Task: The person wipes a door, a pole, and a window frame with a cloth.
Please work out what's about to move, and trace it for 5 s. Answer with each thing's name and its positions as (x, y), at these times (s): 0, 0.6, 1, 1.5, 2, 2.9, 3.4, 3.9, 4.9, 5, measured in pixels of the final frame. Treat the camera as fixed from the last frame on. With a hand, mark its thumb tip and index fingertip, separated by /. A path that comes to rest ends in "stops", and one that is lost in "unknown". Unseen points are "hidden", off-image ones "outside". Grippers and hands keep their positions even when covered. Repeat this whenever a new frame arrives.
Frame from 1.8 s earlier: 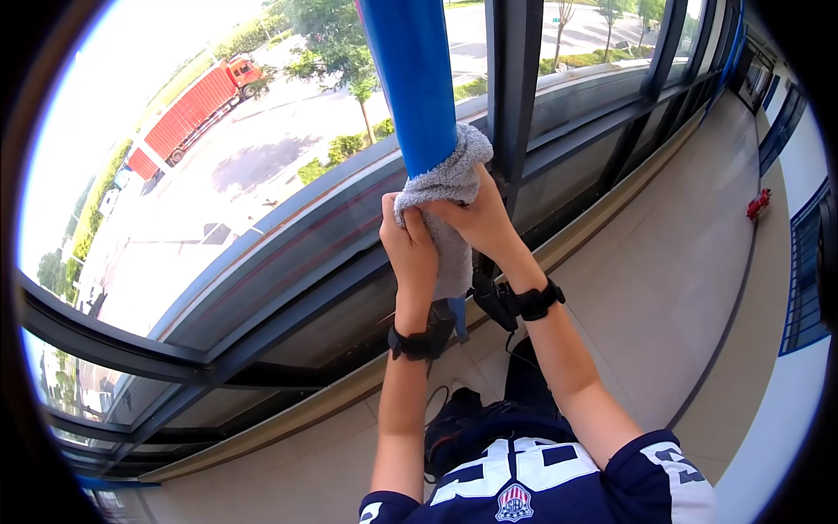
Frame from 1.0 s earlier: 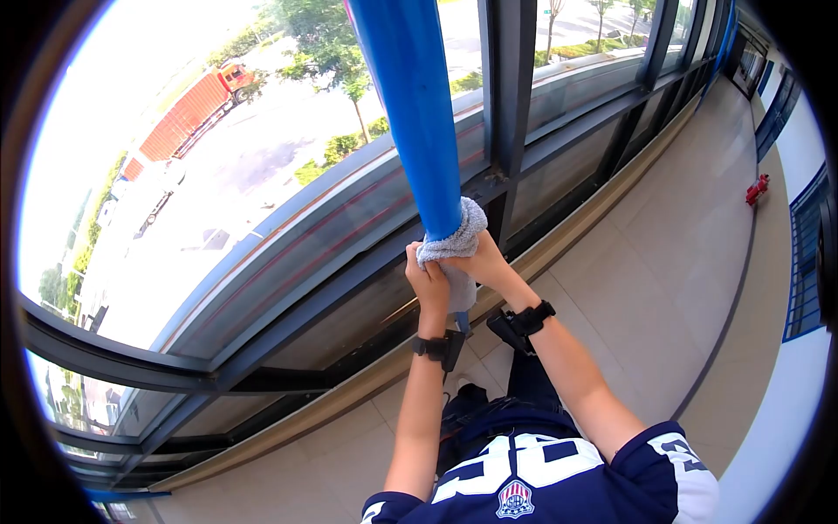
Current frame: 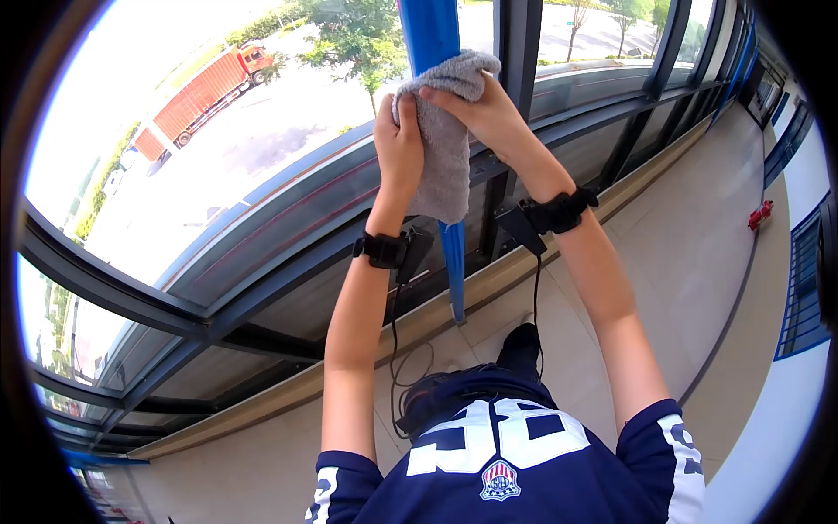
gray cleaning cloth: (443, 131) (425, 86) (438, 127) (453, 149) (459, 189) (459, 152) (462, 142) (460, 240) (461, 180) (461, 192)
left hand: (405, 94)/(414, 106) outside (411, 85)/(400, 111) (426, 134)/(419, 151) (441, 190)/(435, 196) (426, 152)/(428, 159) (424, 146)/(420, 143) (442, 233)/(439, 233) (423, 171)/(427, 170) (426, 181)/(429, 179)
right hand: (424, 98)/(427, 81) outside (420, 67)/(416, 62) (434, 125)/(432, 111) (447, 192)/(452, 168) (438, 155)/(448, 137) (424, 153)/(446, 128) (435, 238)/(452, 218) (427, 182)/(440, 165) (429, 196)/(437, 179)

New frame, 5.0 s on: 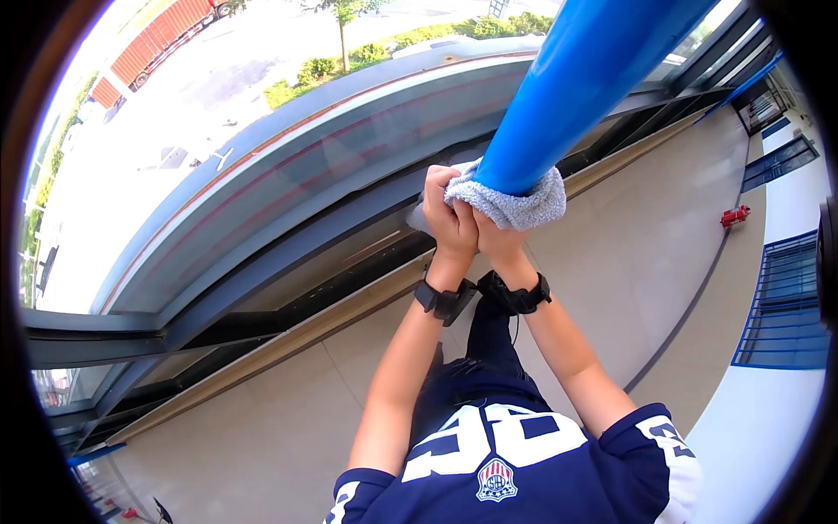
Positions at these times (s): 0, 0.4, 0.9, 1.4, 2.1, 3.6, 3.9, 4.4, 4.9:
gray cleaning cloth: (507, 208) (466, 244) (454, 260) (524, 199) (503, 210) (459, 252) (472, 239) (460, 242) (457, 243)
left hand: (462, 188)/(457, 177) (454, 222)/(444, 217) (436, 255)/(432, 246) (471, 196)/(471, 161) (451, 191)/(455, 183) (438, 240)/(438, 233) (462, 257)/(457, 217) (442, 238)/(444, 230) (442, 245)/(444, 231)
right hand: (456, 204)/(470, 180) (441, 235)/(446, 221) (446, 262)/(446, 235) (499, 214)/(509, 171) (452, 205)/(469, 179) (451, 254)/(453, 229) (466, 247)/(467, 215) (457, 247)/(456, 215) (456, 248)/(456, 219)

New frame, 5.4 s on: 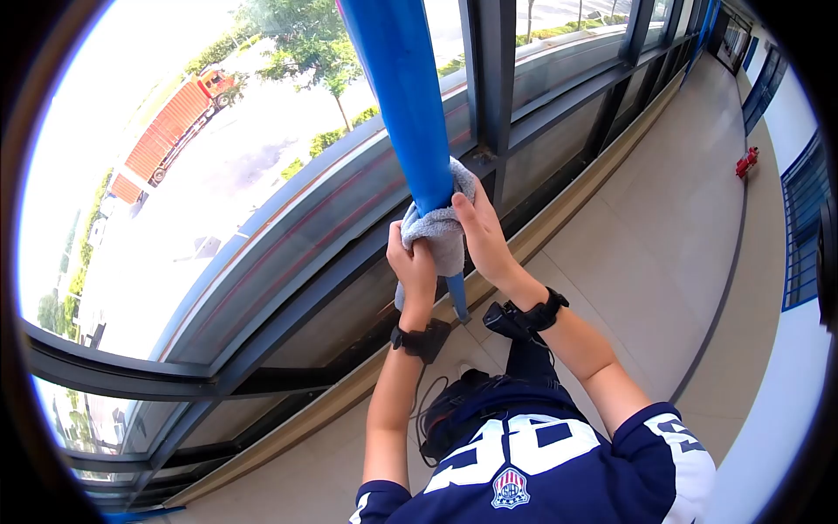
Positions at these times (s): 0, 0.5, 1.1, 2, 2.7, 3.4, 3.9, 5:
gray cleaning cloth: (439, 232) (436, 241) (443, 266) (425, 212) (429, 232) (439, 253) (451, 274) (539, 125)
left hand: (415, 232)/(417, 226) (428, 230)/(426, 230) (435, 254)/(434, 253) (424, 215)/(402, 200) (432, 218)/(415, 214) (438, 237)/(428, 236) (447, 264)/(438, 255) (545, 148)/(525, 118)
right hand: (455, 198)/(447, 171) (458, 212)/(442, 198) (464, 236)/(452, 235) (459, 149)/(435, 137) (454, 194)/(450, 172) (458, 234)/(454, 210) (462, 267)/(461, 250) (539, 119)/(545, 117)

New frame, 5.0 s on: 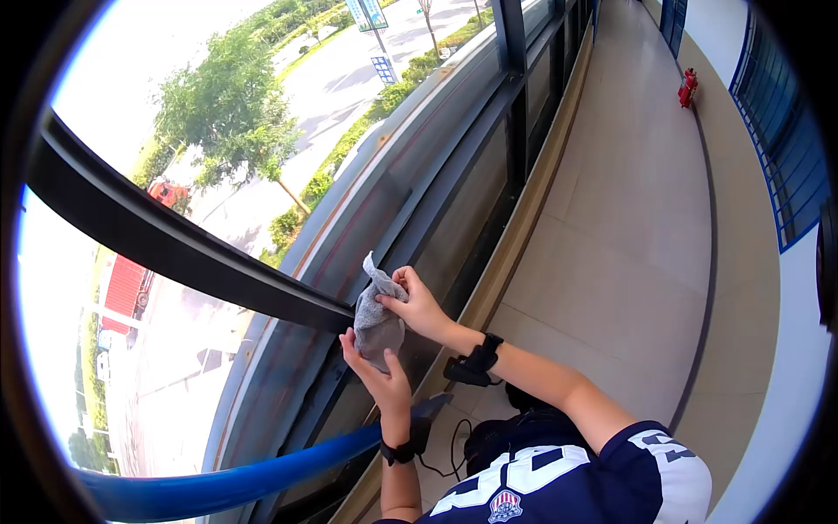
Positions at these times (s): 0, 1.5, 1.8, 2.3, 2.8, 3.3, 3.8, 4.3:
gray cleaning cloth: (378, 318) (511, 87) (514, 94) (534, 39) (534, 46) (547, 28) (555, 18) (558, 16)
left hand: (390, 352)/(353, 332) (524, 84)/(520, 70) (530, 87)/(529, 74) (545, 49)/(535, 42) (552, 63)/(543, 57) (563, 38)/(555, 33) (570, 29)/(564, 24) (568, 23)/(562, 18)
right hand: (380, 304)/(391, 288) (529, 90)/(530, 82) (532, 101)/(530, 94) (552, 49)/(543, 34) (542, 47)/(537, 38) (550, 31)/(546, 21) (551, 20)/(552, 13) (561, 16)/(559, 9)

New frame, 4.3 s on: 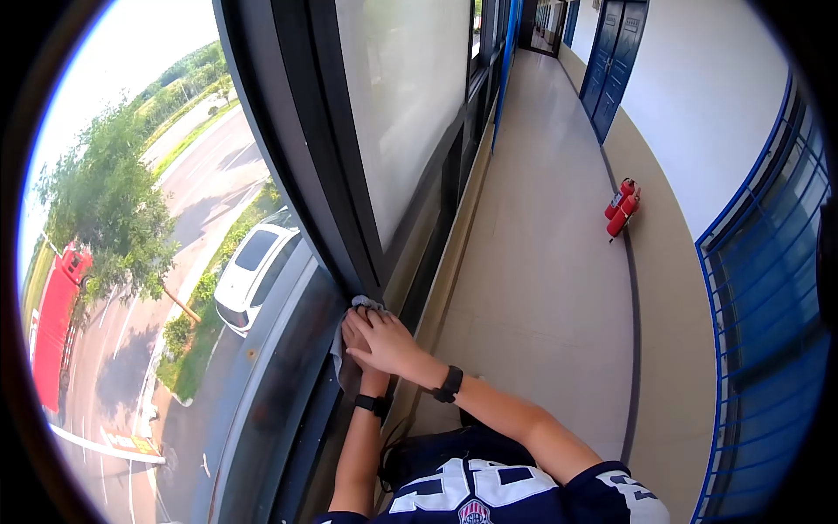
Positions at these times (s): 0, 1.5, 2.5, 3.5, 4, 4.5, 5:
gray cleaning cloth: (350, 334) (346, 335) (414, 177) (471, 90) (474, 87) (476, 73) (491, 59)
left hand: (384, 333)/(368, 320) (366, 376)/(350, 363) (420, 184)/(412, 171) (482, 109)/(484, 100) (482, 97)/(469, 85) (483, 80)/(476, 70) (497, 67)/(496, 61)
right hand: (352, 352)/(354, 310) (334, 383)/(339, 335) (424, 220)/(421, 180) (477, 89)/(475, 80) (474, 87)/(468, 83) (478, 74)/(474, 73) (497, 62)/(494, 56)

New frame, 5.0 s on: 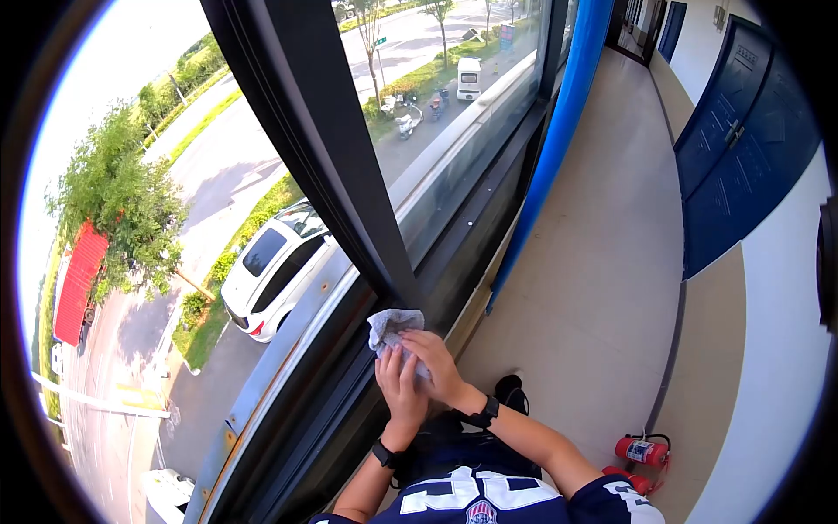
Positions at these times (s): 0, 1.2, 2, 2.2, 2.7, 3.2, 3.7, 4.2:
gray cleaning cloth: (397, 333) (564, 120) (558, 75) (561, 69) (567, 60) (574, 51) (589, 40) (582, 41)
left hand: (414, 372)/(411, 352) (569, 145)/(567, 132) (563, 86)/(559, 76) (566, 78)/(563, 69) (573, 69)/(569, 61) (579, 58)/(575, 51) (592, 45)/(591, 39) (588, 45)/(585, 41)
right hand: (412, 361)/(403, 340) (581, 142)/(576, 125) (563, 80)/(559, 74) (567, 73)/(563, 68) (572, 65)/(568, 60) (578, 56)/(574, 51) (592, 45)/(591, 38) (586, 47)/(583, 41)

